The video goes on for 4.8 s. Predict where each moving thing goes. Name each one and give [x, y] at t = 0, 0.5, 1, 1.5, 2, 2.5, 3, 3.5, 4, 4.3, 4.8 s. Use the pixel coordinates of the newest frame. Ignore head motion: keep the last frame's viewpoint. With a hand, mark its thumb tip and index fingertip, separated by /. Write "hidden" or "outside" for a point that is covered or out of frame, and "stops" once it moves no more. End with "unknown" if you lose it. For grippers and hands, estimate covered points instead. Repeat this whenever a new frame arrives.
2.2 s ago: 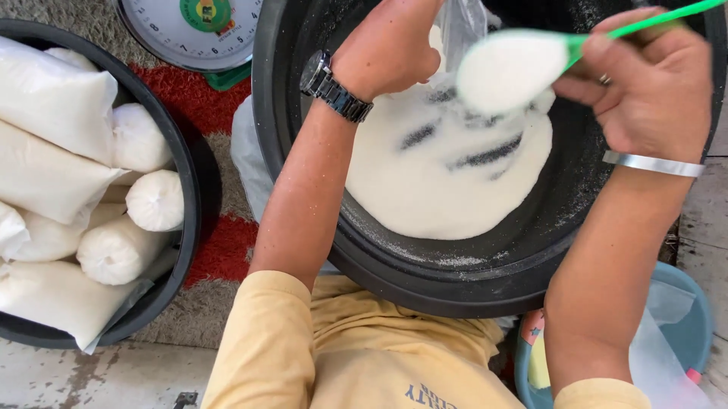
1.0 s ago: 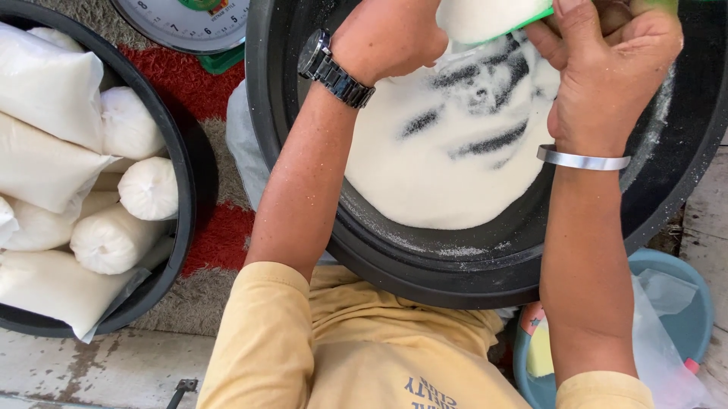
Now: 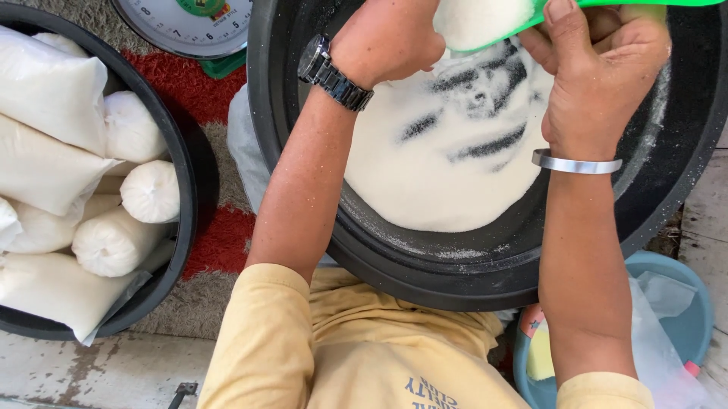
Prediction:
green plastic scoop: [519, 16] [518, 15] [517, 13] [514, 13] [517, 10] [519, 10] [515, 9] [511, 8] [506, 8] [503, 9] [580, 4]
clear plastic bag of white sugar: [448, 49] [447, 51] [447, 54] [446, 54] [450, 52] [454, 52] [455, 50] [453, 49] [451, 47] [451, 38] [457, 29]
left hand: [425, 48]/[429, 31] [425, 50]/[433, 20] [424, 51]/[440, 10] [424, 51]/[441, 5] [423, 51]/[444, 1] [422, 52]/outside [422, 53]/outside [420, 51]/outside [419, 52]/outside [419, 52]/outside [419, 49]/[436, 6]
right hand: outside [555, 1]/outside [548, 3]/outside [550, 2]/outside [552, 2]/outside [555, 1]/outside [553, 3]/outside [547, 0]/outside [539, 5]/outside [530, 12]/[559, 5] outside

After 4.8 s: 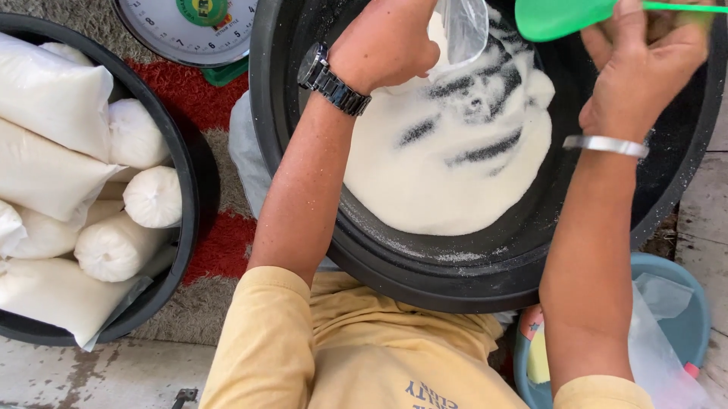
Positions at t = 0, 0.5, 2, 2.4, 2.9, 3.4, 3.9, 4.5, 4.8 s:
green plastic scoop: [574, 11] [528, 129] [534, 78] [548, 14] [519, 19] [518, 18] stops
clear plastic bag of white sugar: [455, 34] [459, 38] [461, 31] [454, 36] [449, 56] stops
left hand: [417, 53]/[434, 12] [422, 57]/[425, 35] [420, 50]/[440, 13] [421, 56]/[436, 16] [425, 53]/[435, 20] [423, 56]/[437, 17] [424, 54]/[440, 10] stops
right hand: outside [541, 115]/[548, 110] [583, 53]/[585, 38] outside [561, 3]/outside [557, 3]/outside [557, 3]/outside [551, 5]/outside [550, 4]/outside

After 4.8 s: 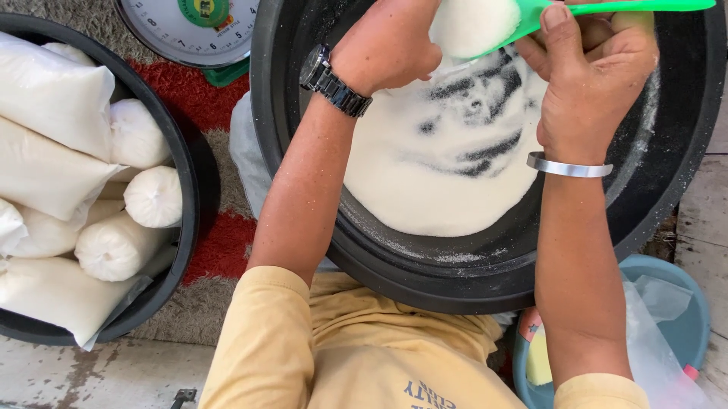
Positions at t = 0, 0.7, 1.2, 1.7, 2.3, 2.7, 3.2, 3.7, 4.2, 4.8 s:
green plastic scoop: [515, 19] [514, 18] [514, 17] [512, 17] [509, 17] [506, 16] [504, 17] [545, 64] [442, 105] [402, 163]
clear plastic bag of white sugar: [448, 59] [450, 60] [451, 59] [451, 57] [451, 58] [450, 53] [448, 46] [455, 41] stops
left hand: [422, 59]/[442, 9] [421, 59]/[446, 4] [421, 60]/[444, 8] [419, 58]/[449, 2] [420, 60]/[444, 8] [419, 61]/[446, 4] [414, 56]/[443, 3] [418, 57]/[431, 20] [421, 56]/[419, 45] [418, 60]/[429, 35]
right hand: [551, 9]/[573, 1] [550, 11]/[571, 5] [551, 12]/[576, 3] [550, 12]/[579, 5] [541, 16]/[574, 10] [541, 15]/[573, 12] [543, 22]/[574, 16] [569, 58]/[582, 49] [459, 100]/[466, 92] [414, 146]/[412, 138]

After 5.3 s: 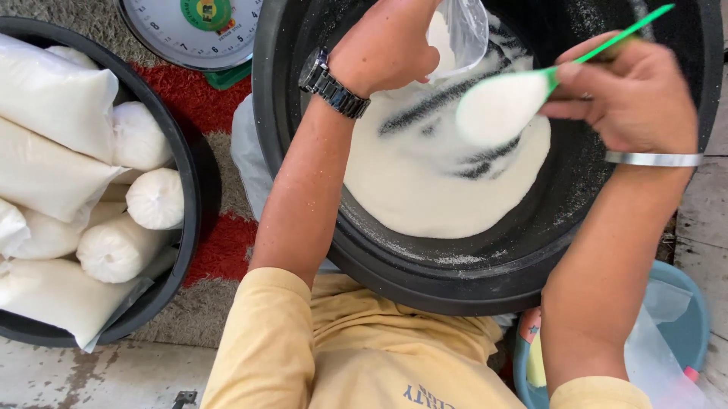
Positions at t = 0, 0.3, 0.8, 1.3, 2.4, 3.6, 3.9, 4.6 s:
green plastic scoop: [528, 94] [560, 32] [511, 27] [513, 27] [507, 24] [484, 127] stops
clear plastic bag of white sugar: [454, 40] [451, 45] [446, 62] [444, 64] [447, 62] [465, 64] [466, 58] [521, 47]
left hand: [413, 57]/[445, 7] [416, 55]/[437, 20] [418, 58]/[427, 39] [417, 61]/[425, 37] [418, 62]/[429, 26] [431, 63]/[478, 30] [431, 56]/[464, 29] [509, 58]/outside
right hand: [566, 71]/[566, 58] [620, 24]/[619, 18] [548, 10]/[557, 4] [547, 11]/[560, 3] [545, 15]/[566, 0] [475, 57]/[489, 33] [513, 37]/[508, 34] [585, 19]/[571, 22]

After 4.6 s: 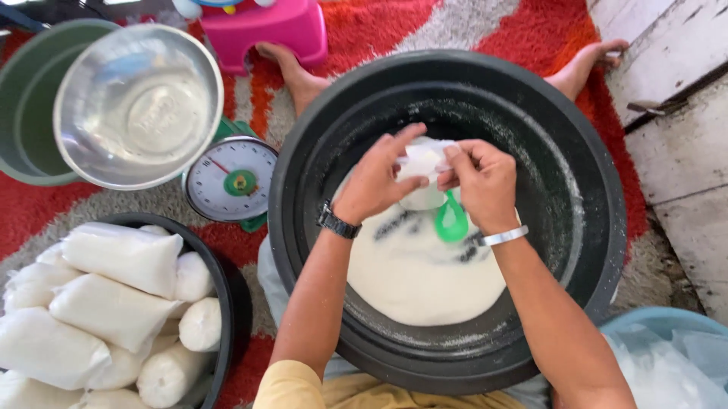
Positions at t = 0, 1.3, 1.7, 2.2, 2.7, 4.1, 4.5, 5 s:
clear plastic bag of white sugar: [424, 170] [449, 177] [467, 180] [463, 179] [460, 141] [142, 127] [157, 115] [142, 122]
left hand: [420, 178]/[422, 139] [434, 163]/[449, 131] [409, 153]/[432, 170] [413, 162]/[411, 166] [365, 143]/[352, 145] [61, 125]/[64, 141] [129, 147]/[134, 151] [392, 167]/[391, 177]
right hand: [454, 149]/[449, 151] [439, 159]/[430, 165] [506, 140]/[468, 160] [493, 142]/[466, 154] [553, 82]/[545, 70] [205, 77]/[210, 79] [183, 77]/[198, 73] [229, 63]/[239, 62]

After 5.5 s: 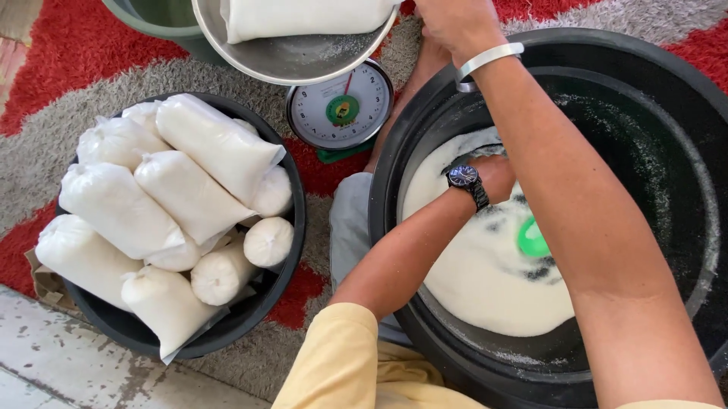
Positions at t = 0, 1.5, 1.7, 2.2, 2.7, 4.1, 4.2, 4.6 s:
clear plastic bag of white sugar: [307, 14] hidden [605, 184] [575, 189] [592, 198] [602, 213] [601, 213] [597, 206]
left hand: [506, 181]/[494, 192] [515, 145]/[510, 132] [591, 133]/[589, 125] [575, 158]/[592, 157] [580, 175]/[598, 174] [586, 196]/[588, 191] stops

